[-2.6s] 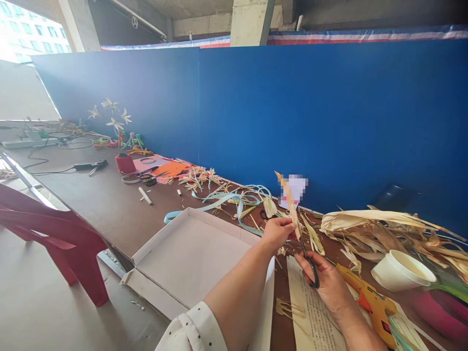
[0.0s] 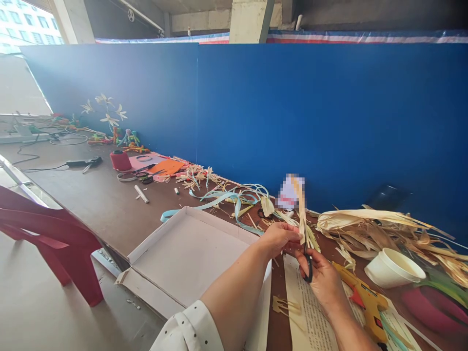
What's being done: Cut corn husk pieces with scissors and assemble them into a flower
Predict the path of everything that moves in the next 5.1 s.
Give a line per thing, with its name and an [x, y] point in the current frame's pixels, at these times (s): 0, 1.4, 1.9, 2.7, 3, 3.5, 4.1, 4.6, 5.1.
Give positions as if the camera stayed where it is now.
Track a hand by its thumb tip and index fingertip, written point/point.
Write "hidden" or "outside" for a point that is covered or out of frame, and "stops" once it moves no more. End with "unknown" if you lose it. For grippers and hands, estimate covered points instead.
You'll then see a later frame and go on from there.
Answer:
dried corn husk piece: [302, 210] [299, 203] [290, 197] [319, 202] [326, 203] [309, 201] [285, 198] [285, 196] [286, 194]
black-handled scissors: [306, 257] [306, 257] [304, 260] [318, 250] [319, 251] [321, 252] [308, 259] stops
left hand: [303, 237]/[300, 234] [300, 234]/[296, 231] [295, 225]/[291, 223] [304, 240]/[305, 238] [303, 241]/[306, 239] [304, 237]/[304, 233] [300, 221]/[294, 223] stops
right hand: [295, 254]/[298, 257] [295, 256]/[296, 256] [292, 259]/[294, 257] [306, 249]/[304, 237] [308, 249]/[306, 239] [310, 248]/[307, 239] [299, 255]/[292, 249] [296, 258]/[288, 251] [297, 258]/[288, 251]

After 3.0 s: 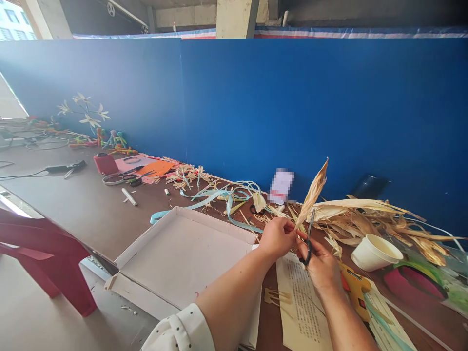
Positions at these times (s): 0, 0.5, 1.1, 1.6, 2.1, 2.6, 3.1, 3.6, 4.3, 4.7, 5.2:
dried corn husk piece: [312, 196] [297, 194] [274, 193] [274, 191] [275, 189] [279, 191] [281, 195] [287, 191] [297, 194] [304, 193] [301, 193]
black-handled scissors: [308, 242] [309, 242] [297, 250] stops
left hand: [292, 234]/[296, 231] [293, 229]/[293, 225] [288, 214]/[283, 217] [287, 213]/[282, 214] [288, 213]/[282, 215] [290, 216]/[283, 216] [289, 216]/[282, 216] [292, 218]/[284, 217] [291, 217]/[283, 212] [292, 219]/[286, 221] [292, 224]/[286, 227]
right hand: [297, 241]/[296, 231] [299, 239]/[296, 231] [288, 248]/[282, 242] [286, 250]/[279, 244] [287, 251]/[279, 244] [286, 250]/[279, 245] [287, 250]/[280, 245] [289, 250]/[280, 253] [289, 248]/[281, 248] stops

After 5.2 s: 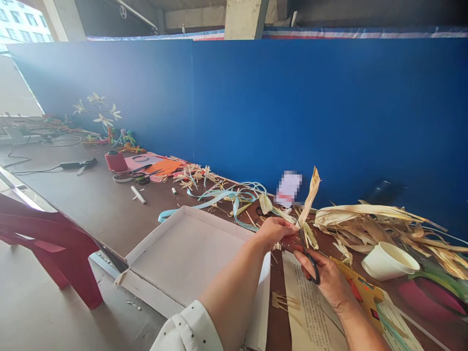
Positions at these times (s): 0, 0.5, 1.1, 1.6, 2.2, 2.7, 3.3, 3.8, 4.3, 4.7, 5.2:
dried corn husk piece: [311, 197] [310, 197] [311, 199] [312, 204] [291, 205] [282, 202] [277, 204] [275, 203] stops
black-handled scissors: [306, 255] [307, 255] [306, 256] [310, 257] [301, 270] [304, 271] [302, 269] [298, 266] [296, 266] [298, 260] [298, 259]
left hand: [301, 228]/[295, 230] [300, 228]/[295, 230] [304, 230]/[295, 232] [306, 233]/[297, 234] [294, 214]/[290, 224] [289, 217]/[283, 221] [283, 215]/[280, 220] [284, 213]/[278, 218] [284, 209]/[278, 215] [283, 211]/[279, 217] [284, 213]/[281, 217]
right hand: [298, 255]/[289, 249] [297, 253]/[290, 248] [297, 253]/[290, 251] [300, 254]/[293, 250] [290, 266]/[285, 258] [289, 264]/[282, 260] [289, 264]/[283, 260] [286, 264]/[280, 259] [285, 264]/[281, 255] [286, 259]/[283, 250] [285, 258]/[281, 252]

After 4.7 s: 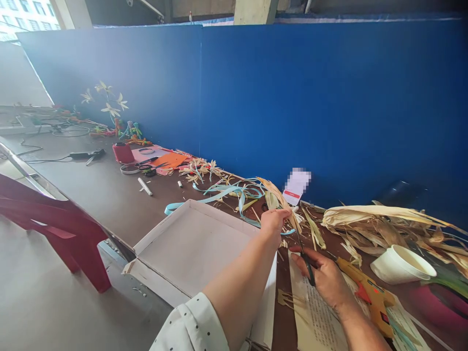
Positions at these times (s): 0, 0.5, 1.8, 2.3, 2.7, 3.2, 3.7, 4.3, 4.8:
left hand: [292, 209]/[288, 215] [292, 211]/[289, 215] [297, 209]/[289, 215] [297, 209]/[288, 216] [294, 211]/[289, 215] [294, 210]/[288, 215] [300, 212]/[293, 217] [296, 216]/[290, 217] [303, 215]/[296, 221]

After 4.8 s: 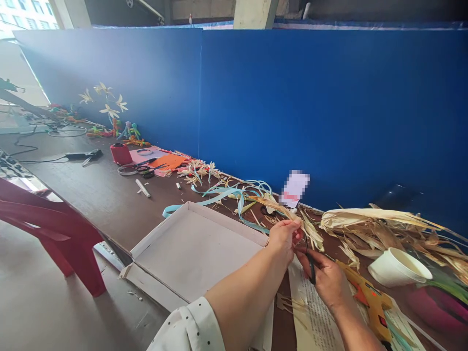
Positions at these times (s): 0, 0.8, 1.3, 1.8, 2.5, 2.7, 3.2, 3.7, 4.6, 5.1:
dried corn husk piece: [282, 211] [284, 216] [286, 219] [286, 222] [287, 222] [283, 219] [280, 210] [279, 207] [280, 205] [273, 202]
black-handled scissors: [309, 260] [311, 258] [310, 258] [314, 257] [313, 257] [312, 257] [323, 255] [318, 262] [317, 269] [308, 271]
left hand: [302, 218]/[295, 224] [303, 223]/[300, 226] [305, 223]/[300, 229] [308, 225]/[304, 232] [308, 226]/[303, 231] [305, 221]/[299, 227] [301, 214]/[295, 219] [305, 215]/[298, 219] [295, 219]/[288, 220] [286, 205]/[280, 208]
right hand: [298, 256]/[293, 249] [302, 253]/[298, 247] [301, 253]/[299, 247] [305, 254]/[301, 247] [304, 254]/[302, 246] [300, 255]/[299, 245] [309, 254]/[313, 248] [305, 255]/[299, 248] [305, 265]/[297, 258] unknown

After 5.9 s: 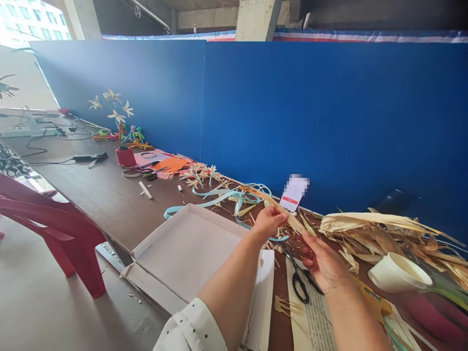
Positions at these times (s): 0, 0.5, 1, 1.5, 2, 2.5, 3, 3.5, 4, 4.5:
dried corn husk piece: [278, 208] [280, 208] [283, 212] [284, 213] [285, 213] [286, 213] [294, 205] [288, 200] [291, 196] [290, 193]
black-handled scissors: [299, 274] [299, 274] [299, 274] [299, 274] [299, 274] [299, 274] [299, 274] [299, 274] [305, 273] [320, 251]
left hand: [293, 213]/[287, 216] [297, 215]/[290, 217] [297, 215]/[291, 219] [298, 217]/[293, 221] [299, 218]/[293, 220] [301, 217]/[292, 223] [314, 235]/[305, 234] [307, 224]/[299, 227] [301, 221]/[294, 223] [298, 217]/[291, 220]
right hand: [302, 232]/[300, 230] [300, 230]/[305, 231] [301, 231]/[304, 228] [306, 231]/[308, 229] [302, 233]/[305, 236] [300, 233]/[302, 238] [306, 234]/[308, 237] [304, 255]/[310, 250] [306, 276]/[305, 270] [322, 257]/[314, 242]

